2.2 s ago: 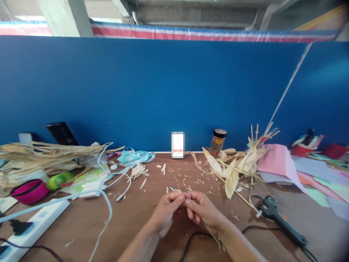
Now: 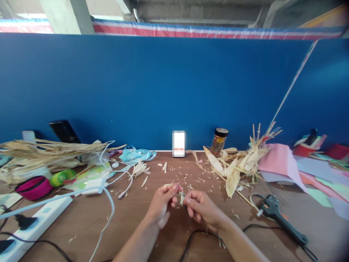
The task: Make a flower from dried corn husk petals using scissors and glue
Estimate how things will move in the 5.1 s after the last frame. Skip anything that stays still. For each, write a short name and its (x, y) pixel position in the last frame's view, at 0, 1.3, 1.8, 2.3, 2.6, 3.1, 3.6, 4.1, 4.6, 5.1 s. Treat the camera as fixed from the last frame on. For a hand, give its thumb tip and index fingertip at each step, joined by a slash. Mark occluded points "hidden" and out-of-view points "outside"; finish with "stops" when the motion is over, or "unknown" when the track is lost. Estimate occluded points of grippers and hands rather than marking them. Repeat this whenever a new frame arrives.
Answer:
small corn husk flower: (182, 198) (183, 203) (187, 200) (191, 197) (189, 196) (186, 198) (183, 200) (182, 198) (183, 200) (185, 200)
thin corn husk strip: hidden (191, 196) (191, 195) (190, 194) (189, 194) (189, 192) (190, 191) (190, 184) (190, 191) (189, 192)
left hand: (179, 185)/(179, 187) (184, 190)/(176, 197) (192, 203)/(189, 208) (189, 196)/(192, 198) (187, 196)/(188, 199) (187, 203)/(192, 202) (181, 194)/(184, 198) (155, 178)/(153, 171) (183, 196)/(186, 195) (185, 200)/(188, 197)
right hand: (185, 198)/(186, 205) (207, 192)/(203, 199) (189, 199)/(200, 211) (195, 190)/(195, 199) (195, 190)/(194, 194) (194, 192)/(196, 207) (200, 184)/(198, 190) (205, 179)/(204, 180) (203, 183)/(199, 182) (192, 196)/(193, 207)

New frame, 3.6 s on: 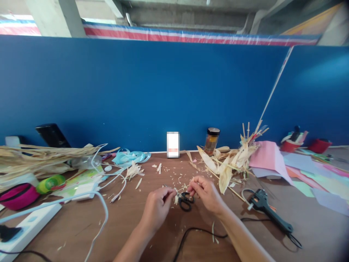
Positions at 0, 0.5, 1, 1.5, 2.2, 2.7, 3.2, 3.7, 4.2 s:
black-handled scissors: (184, 200) (184, 200) (184, 200) (184, 200) (184, 200) (184, 200) (183, 199) (195, 193) (198, 189)
small corn husk flower: (177, 199) (176, 197) (176, 199) (178, 199) (180, 198) (178, 201) (178, 199) (186, 192) (190, 191)
thin corn husk strip: (183, 189) (184, 183) (183, 189) (182, 191) (181, 193) (183, 188) (176, 185) (171, 182) (171, 182)
left hand: (174, 192)/(177, 197) (148, 178)/(147, 171) (176, 195)/(179, 193) (178, 199)/(181, 196) (178, 195)/(181, 196) (176, 193)/(178, 196) (172, 190)/(173, 191) (167, 186)/(168, 187) (169, 186)/(169, 188)
right hand: (193, 182)/(191, 188) (197, 177)/(196, 179) (195, 181)/(191, 180) (185, 195)/(186, 205) (188, 190)/(185, 193) (201, 178)/(197, 180) (187, 204)/(186, 202) (197, 195)/(191, 185) (202, 197)/(199, 190)

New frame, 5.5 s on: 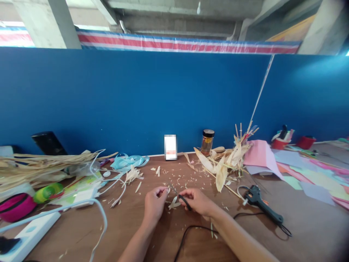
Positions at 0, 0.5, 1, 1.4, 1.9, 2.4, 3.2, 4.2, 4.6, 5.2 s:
black-handled scissors: (184, 202) (175, 200) (169, 203) (171, 207) (179, 200) stops
small corn husk flower: (174, 204) (161, 198) (164, 192) stops
thin corn husk strip: (169, 188) (154, 193) (153, 188) (156, 194) (180, 194) (182, 196) (181, 197) (181, 196) stops
left hand: (169, 189)/(170, 190) (150, 178)/(149, 181) (145, 178)/(144, 179) (152, 179)/(152, 180) (179, 195)/(180, 198) (181, 197)/(183, 201) (181, 196)/(181, 204) (180, 194)/(179, 201) (179, 197)/(177, 203) (180, 193)/(181, 196)
right hand: (178, 199)/(176, 199) (179, 208)/(177, 199) (173, 209)/(171, 201) (177, 200)/(174, 197) (184, 187)/(185, 201) (185, 188)/(186, 201) (184, 196)/(182, 199) (186, 193)/(186, 200) (185, 193)/(185, 199) (183, 191)/(184, 194)

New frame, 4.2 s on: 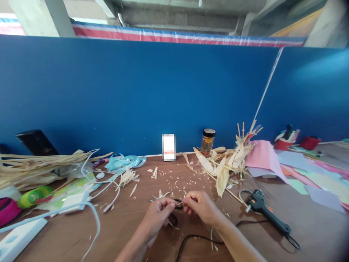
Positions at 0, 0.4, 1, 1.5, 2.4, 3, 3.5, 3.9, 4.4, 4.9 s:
thin corn husk strip: (179, 202) (178, 203) (179, 201) (179, 201) (179, 202) (179, 200) (181, 197) (179, 200) (173, 195) (173, 193)
left hand: (178, 201)/(176, 208) (176, 204)/(175, 210) (177, 200)/(179, 202) (179, 203)/(181, 199) (178, 204)/(182, 200) (177, 204)/(183, 198) (178, 208)/(183, 199) (175, 204)/(179, 204) (172, 203)/(176, 202) (176, 204)/(180, 198)
right hand: (184, 199)/(184, 207) (183, 200)/(183, 206) (181, 197)/(182, 201) (181, 198)/(180, 203) (180, 200)/(177, 204) (179, 200)/(176, 203) (181, 200)/(178, 206) (182, 199)/(181, 204) (181, 204)/(179, 208) (182, 204)/(180, 209)

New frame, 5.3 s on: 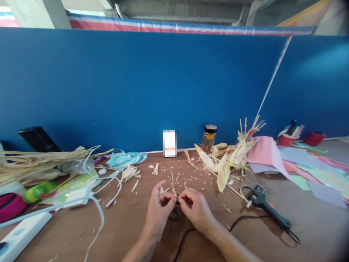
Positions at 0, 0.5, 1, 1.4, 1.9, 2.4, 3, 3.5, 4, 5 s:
thin corn husk strip: (174, 188) (173, 192) (176, 190) (179, 189) (179, 193) (178, 195) (177, 195) (179, 195) stops
left hand: (175, 196)/(165, 182) (178, 198)/(170, 185) (178, 200)/(174, 197) (178, 199)/(181, 197) (178, 202)/(180, 203) (177, 200)/(176, 200) (176, 203)/(178, 190) (176, 199)/(181, 197) (174, 199)/(179, 197) (175, 198)/(179, 194)
right hand: (182, 199)/(180, 204) (181, 199)/(178, 202) (182, 200)/(181, 203) (182, 197)/(181, 201) (181, 196)/(180, 200) (182, 194)/(182, 199) (185, 196)/(184, 199) (184, 194)/(182, 199) (186, 191)/(184, 196) (186, 191)/(184, 196)

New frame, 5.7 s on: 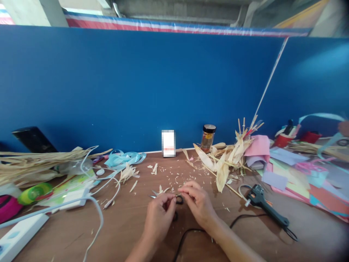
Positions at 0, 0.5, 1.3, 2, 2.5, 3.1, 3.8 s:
left hand: (174, 199)/(178, 199) (174, 198)/(178, 197) (174, 198)/(177, 196) (173, 196)/(175, 196) (173, 194)/(175, 198) (177, 200)/(181, 195) (175, 201)/(182, 192)
right hand: (185, 192)/(178, 191) (184, 193)/(181, 196) (185, 191)/(182, 195) (188, 189)/(184, 192) (186, 189)/(184, 192) (180, 196)/(176, 200) (179, 194)/(178, 201)

